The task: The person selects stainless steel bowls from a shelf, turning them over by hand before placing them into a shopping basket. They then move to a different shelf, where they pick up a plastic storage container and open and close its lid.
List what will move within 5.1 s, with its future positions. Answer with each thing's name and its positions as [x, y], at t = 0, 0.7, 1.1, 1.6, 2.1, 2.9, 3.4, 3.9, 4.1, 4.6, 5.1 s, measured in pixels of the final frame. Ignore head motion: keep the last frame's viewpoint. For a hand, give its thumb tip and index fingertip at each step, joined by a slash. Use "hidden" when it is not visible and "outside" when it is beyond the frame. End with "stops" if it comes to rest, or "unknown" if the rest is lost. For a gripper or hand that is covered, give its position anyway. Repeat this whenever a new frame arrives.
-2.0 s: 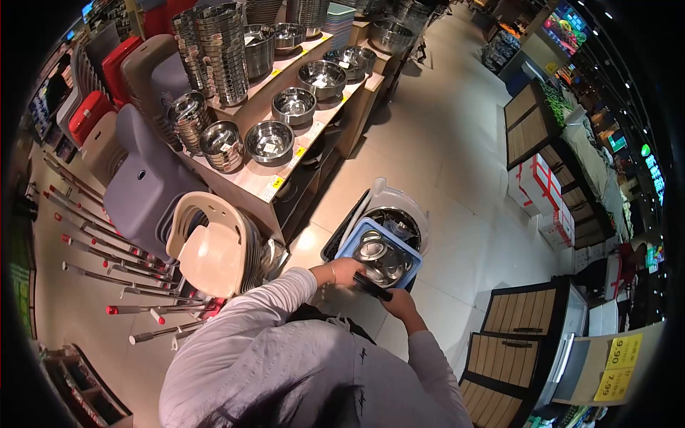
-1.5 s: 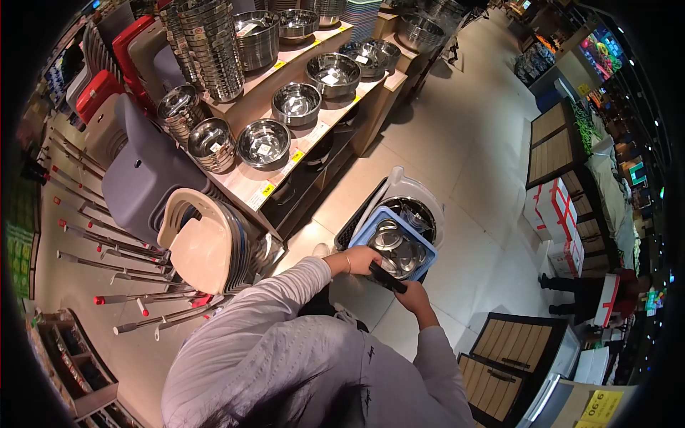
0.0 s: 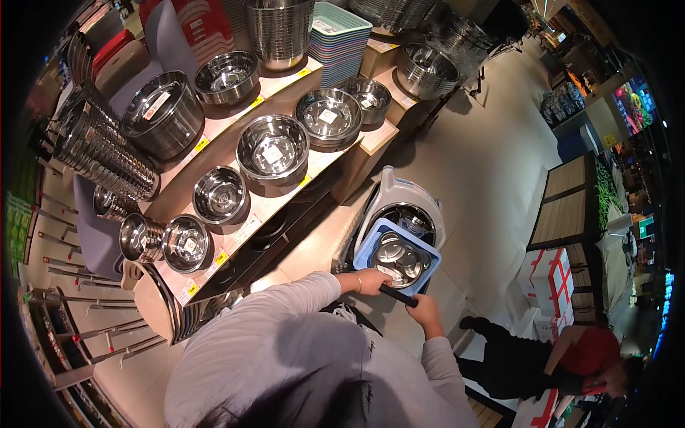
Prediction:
wheeled shopping basket: [392, 241] [420, 204] [426, 180] [430, 158] [440, 151] [465, 146] stops
steel divided food tray: [397, 260] [397, 260] [397, 260] [397, 260] [397, 260] [397, 260] [397, 260] [443, 170] stops
left hand: [378, 292]/[386, 286] [400, 242]/[406, 238] [412, 214]/[417, 210] [420, 190]/[426, 189] [428, 179]/[431, 177] [437, 162]/[439, 159] [435, 161]/[441, 155] stops
right hand: [408, 306]/[412, 303] [427, 256]/[431, 253] [436, 231]/[440, 229] [442, 207]/[445, 208] [448, 196]/[451, 197] [456, 172]/[456, 179] [462, 178]/[461, 180] [452, 178]/[451, 181] stops

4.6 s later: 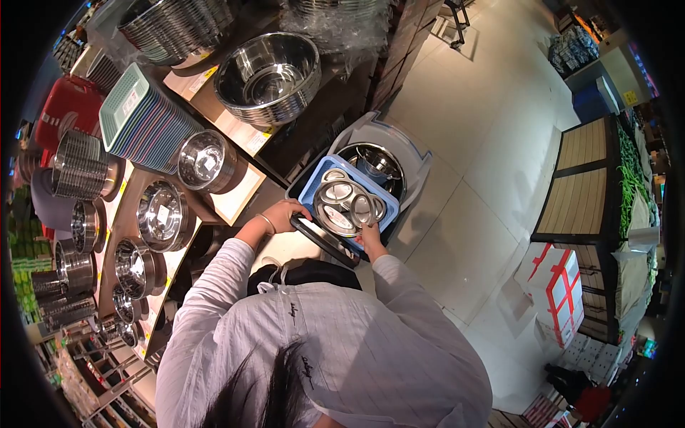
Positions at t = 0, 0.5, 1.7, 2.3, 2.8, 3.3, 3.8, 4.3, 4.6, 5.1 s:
wheeled shopping basket: [360, 189] [356, 193] [349, 199] [278, 226] [152, 308] [149, 297] [106, 322] [93, 342] stops
shallow stainless steel bowl: [62, 261] [62, 261] [62, 261] [62, 261] [62, 261] [62, 261] [65, 266] [61, 274] [72, 283] [98, 286]
left hand: [294, 230]/[309, 219] [294, 230]/[308, 219] [296, 228]/[306, 218] [299, 225]/[300, 208] [216, 246]/[217, 237] [88, 300]/[85, 295] [68, 291]/[69, 289] [61, 301]/[59, 300] [81, 322]/[74, 320] [94, 325]/[91, 324]
right hand: [361, 221]/[365, 218] [360, 224]/[363, 220] [358, 235]/[356, 241] [350, 243]/[352, 246] [293, 249]/[296, 220] [292, 243]/[304, 236] [247, 279]/[266, 266] [255, 258]/[274, 246] [115, 268]/[117, 258] [87, 278]/[79, 263]

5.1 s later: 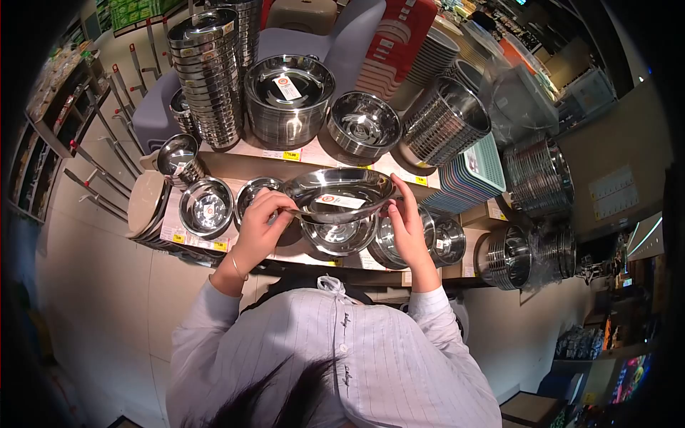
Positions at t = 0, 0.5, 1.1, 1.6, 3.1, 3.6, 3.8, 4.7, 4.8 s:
shallow stainless steel bowl: [339, 195] [340, 214] [360, 223] [331, 194] [345, 216] [346, 219] [348, 228] [441, 296] [454, 312]
left hand: [292, 213]/[295, 206] [291, 204]/[297, 202] [312, 237]/[324, 230] [313, 239]/[319, 226] [312, 250]/[320, 241] [309, 235]/[309, 225] [309, 223]/[317, 205] [437, 305]/[447, 296] [452, 321]/[461, 313]
right hand: [393, 203]/[398, 178] [377, 208]/[382, 192] [378, 211]/[371, 179] [371, 211]/[381, 190] [392, 225]/[393, 201] [398, 233]/[390, 221] [393, 246]/[387, 243] [460, 328]/[457, 328] [470, 338]/[473, 333]

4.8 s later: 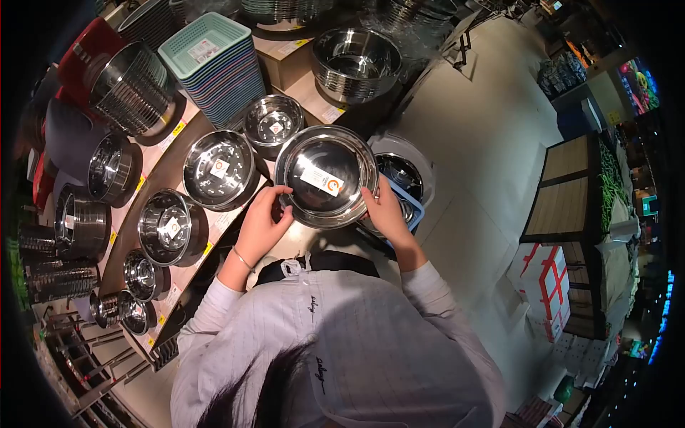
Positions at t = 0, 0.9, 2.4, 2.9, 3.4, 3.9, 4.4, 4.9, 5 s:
shallow stainless steel bowl: [326, 177] [368, 211] [361, 225] [366, 218] [374, 218] stops
shallow stainless steel bowl: [67, 219] [67, 219] [67, 219] [67, 219] [67, 219] [66, 220] [83, 228] [139, 249] [138, 251]
left hand: [289, 210]/[289, 191] [350, 210]/[348, 209] [349, 211]/[351, 211] [306, 222]/[307, 218] [107, 258]/[103, 252] [69, 257]/[66, 253] [81, 288]/[76, 280] [122, 306]/[114, 296] [121, 306]/[114, 296]
right hand: [363, 189]/[366, 177] [405, 210]/[408, 201] [394, 221]/[399, 206] [380, 192]/[382, 182] [236, 221]/[235, 218] [167, 257]/[167, 253] [137, 238]/[140, 223] [144, 246]/[148, 225] [140, 250]/[144, 230]

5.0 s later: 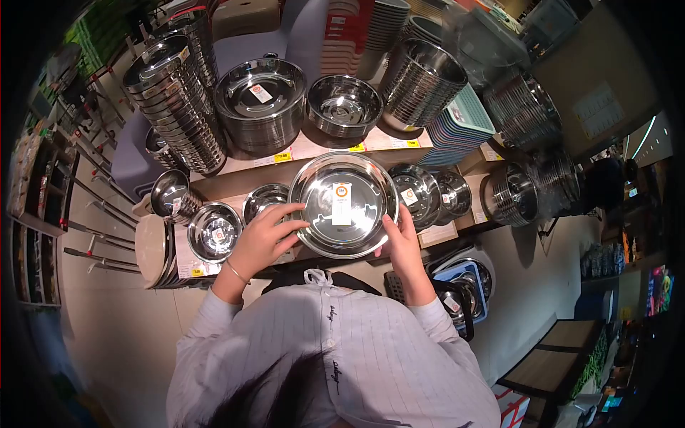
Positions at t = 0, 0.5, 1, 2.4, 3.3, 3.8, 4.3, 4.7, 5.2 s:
shallow stainless steel bowl: [344, 204] [331, 197] [322, 189] [330, 200] [315, 209] [329, 213] [326, 218] [322, 226] [368, 230]
left hand: [295, 237]/[305, 224] [288, 241]/[292, 232] [284, 221]/[298, 223] [298, 248]/[305, 243] [289, 242]/[294, 232] [281, 232]/[287, 216] [270, 214]/[280, 203] [274, 220]/[283, 211] [327, 219]/[333, 208]
right hand: [386, 216]/[387, 201] [395, 203]/[380, 186] [352, 207]/[372, 175] [369, 220]/[380, 180] [346, 231]/[353, 193] [373, 210]/[368, 195] [373, 209]/[374, 226] [370, 218]/[373, 237] [416, 232]/[413, 251]

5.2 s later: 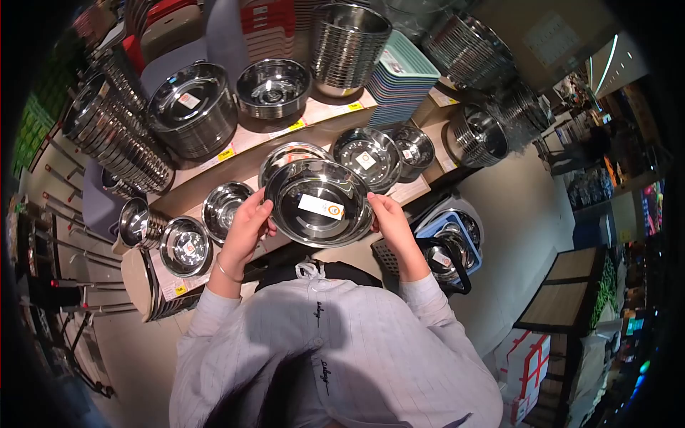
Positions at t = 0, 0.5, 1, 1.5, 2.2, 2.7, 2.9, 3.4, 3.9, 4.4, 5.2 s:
shallow stainless steel bowl: [319, 202] [465, 213] [450, 246] [434, 257] [445, 256] stops
shallow stainless steel bowl: [187, 96] [187, 96] [187, 96] [187, 96] [187, 96] [187, 96] [187, 96] [184, 97] [280, 169] [363, 203] [394, 225]
left hand: [270, 201]/[277, 189] [459, 211]/[451, 191] [453, 236]/[444, 226] [426, 247]/[420, 244] [408, 221]/[410, 222] [254, 186]/[260, 186] [186, 138]/[178, 128] [173, 123]/[172, 119] [278, 211]/[276, 198] [294, 197]/[302, 196] [362, 228]/[365, 213]
right hand: [369, 192]/[372, 212] [498, 230]/[497, 231] [472, 260]/[475, 260] [460, 270]/[464, 269] [468, 248]/[471, 252] [364, 198]/[372, 199] [307, 210]/[316, 209] [291, 215]/[300, 217] [342, 152]/[318, 152] [414, 196]/[401, 190] [457, 227]/[440, 231]

